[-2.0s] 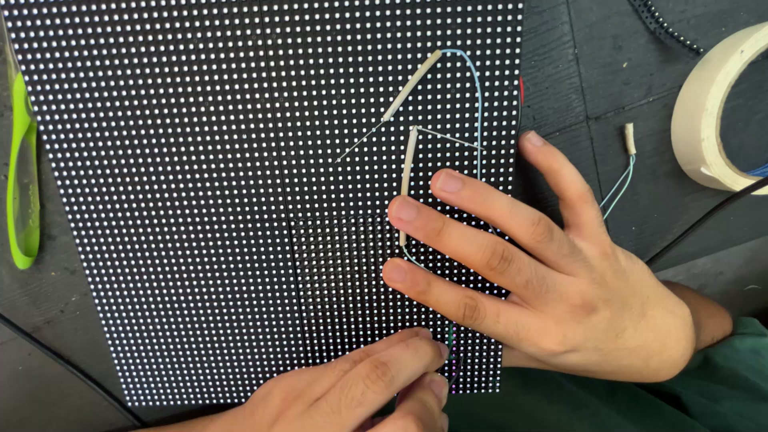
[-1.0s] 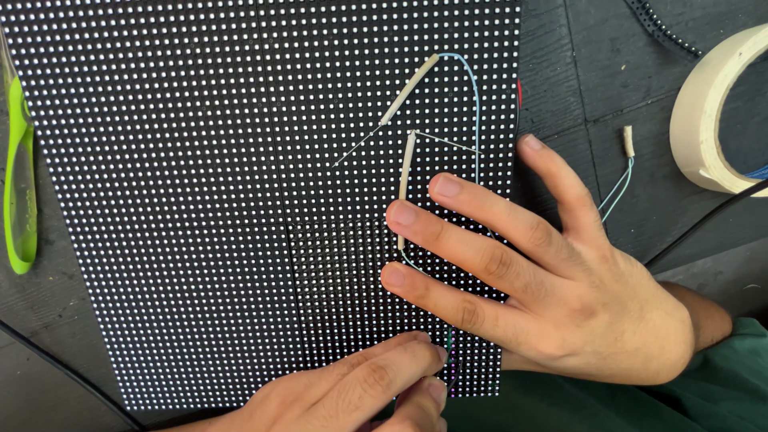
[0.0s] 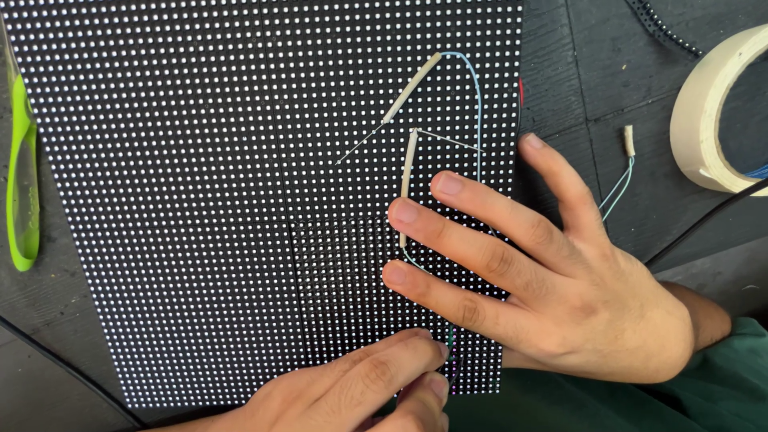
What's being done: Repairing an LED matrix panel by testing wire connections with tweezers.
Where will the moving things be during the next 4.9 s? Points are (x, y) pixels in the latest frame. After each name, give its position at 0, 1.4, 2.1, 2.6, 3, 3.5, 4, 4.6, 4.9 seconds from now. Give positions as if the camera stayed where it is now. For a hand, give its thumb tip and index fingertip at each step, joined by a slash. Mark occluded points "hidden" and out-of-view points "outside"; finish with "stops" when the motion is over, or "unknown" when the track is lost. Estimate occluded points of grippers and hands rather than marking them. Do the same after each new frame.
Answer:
black curved-tip tweezers: hidden hidden hidden hidden hidden hidden hidden (255, 152) (273, 126)
left hand: (431, 382)/(429, 383) (430, 388)/(431, 381) (433, 378)/(426, 391) (433, 380)/(426, 393) (435, 380)/(428, 392) (433, 382)/(426, 391) outside/(414, 394) (180, 270)/(157, 183) (189, 254)/(132, 213)
right hand: (486, 267)/(392, 265) (488, 261)/(392, 266) (496, 263)/(389, 268) (492, 262)/(392, 268) (488, 261)/(392, 266) (495, 262)/(390, 269) (478, 279)/(387, 270) outside/(414, 365) (558, 364)/(517, 267)

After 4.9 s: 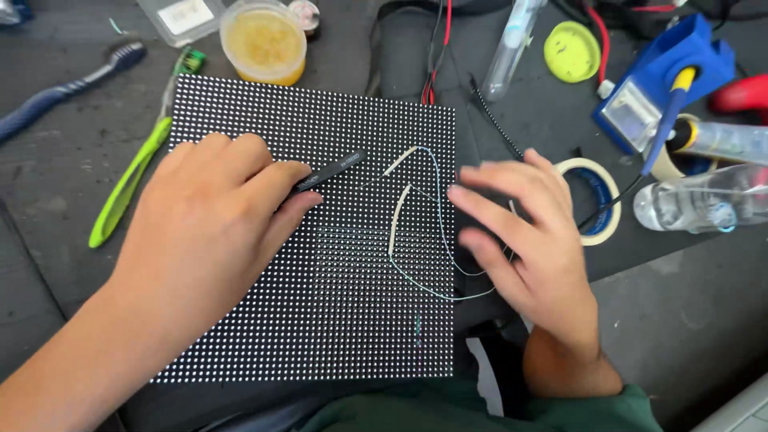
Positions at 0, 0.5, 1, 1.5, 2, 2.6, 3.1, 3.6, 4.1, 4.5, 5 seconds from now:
light blue jumper wire with taped needle probes: (442, 234) (442, 234) (467, 285) (509, 296) (545, 311) (495, 344) (478, 371) (466, 383) (459, 383) (466, 373) (487, 390)
left hand: (312, 200)/(296, 176) (390, 243)/(402, 243) (390, 234)/(373, 238) (366, 285)/(375, 294) (386, 300)/(409, 303) (387, 311)/(397, 311) (397, 300)/(386, 328) (402, 293)/(394, 315) (407, 295)/(412, 312) (418, 316)/(413, 289) (406, 302)/(429, 293)
right hand: (470, 235)/(454, 197) (426, 198)/(400, 170) (399, 185)/(393, 184) (538, 249)/(517, 245) (602, 290)/(612, 254) (493, 292)/(493, 290) (455, 309)/(449, 304) (446, 319)/(453, 313) (446, 321)/(452, 317) (454, 320)/(460, 309) (519, 379)/(524, 364)

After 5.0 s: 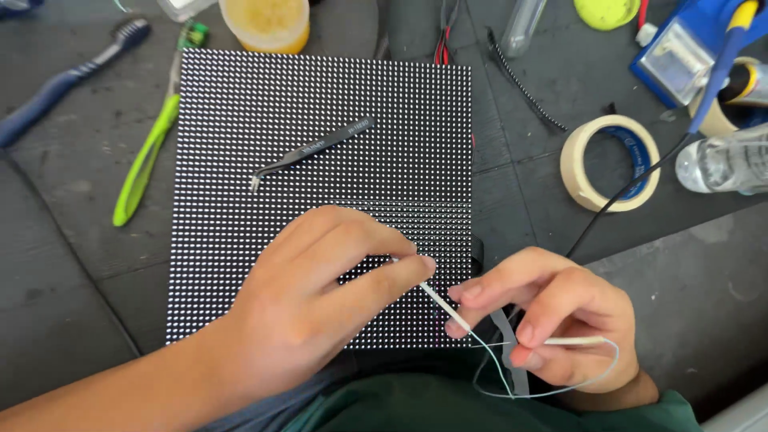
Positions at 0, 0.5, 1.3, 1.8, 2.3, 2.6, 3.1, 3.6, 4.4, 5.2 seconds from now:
light blue jumper wire with taped needle probes: (498, 362) outside (450, 384) (458, 302) (458, 291) (461, 286) (463, 280) (466, 282) stops
left hand: (397, 276)/(422, 266) (394, 292)/(401, 289) (411, 293)/(412, 299) (403, 286)/(415, 293) (413, 267)/(410, 284) (405, 272)/(407, 287) (410, 269)/(407, 286) (413, 269)/(411, 286) (414, 277)/(419, 287) (419, 270)/(417, 287)
right hand: (521, 353)/(526, 338) outside/(518, 423) (524, 380)/(533, 362) (465, 278)/(472, 266) (451, 279)/(484, 270) (451, 278)/(476, 271) (449, 278)/(470, 273) stops

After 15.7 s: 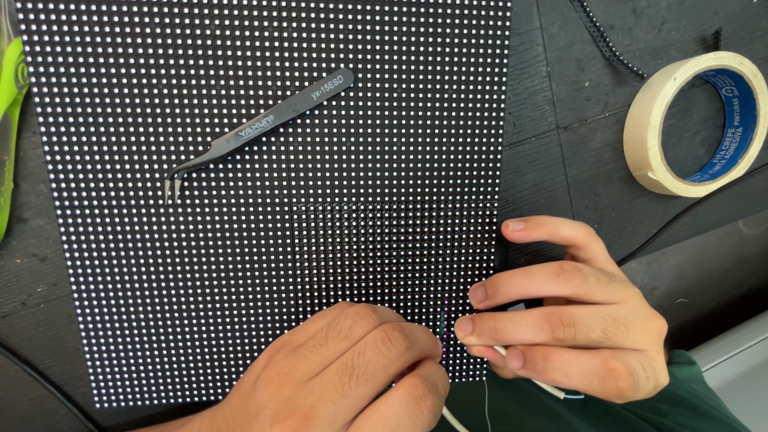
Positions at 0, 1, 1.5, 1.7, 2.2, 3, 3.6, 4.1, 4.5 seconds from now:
left hand: (418, 351)/(431, 379) (421, 346)/(433, 379) (425, 350)/(431, 382) (425, 350)/(430, 380) (423, 351)/(430, 381) (410, 350)/(427, 379) (411, 352)/(427, 378) (416, 339)/(432, 366) (420, 329)/(437, 359)
right hand: (483, 350)/(510, 360) (486, 351)/(511, 358) (486, 351)/(514, 358) (488, 351)/(512, 357) (490, 348)/(520, 356) (478, 336)/(510, 342) stops

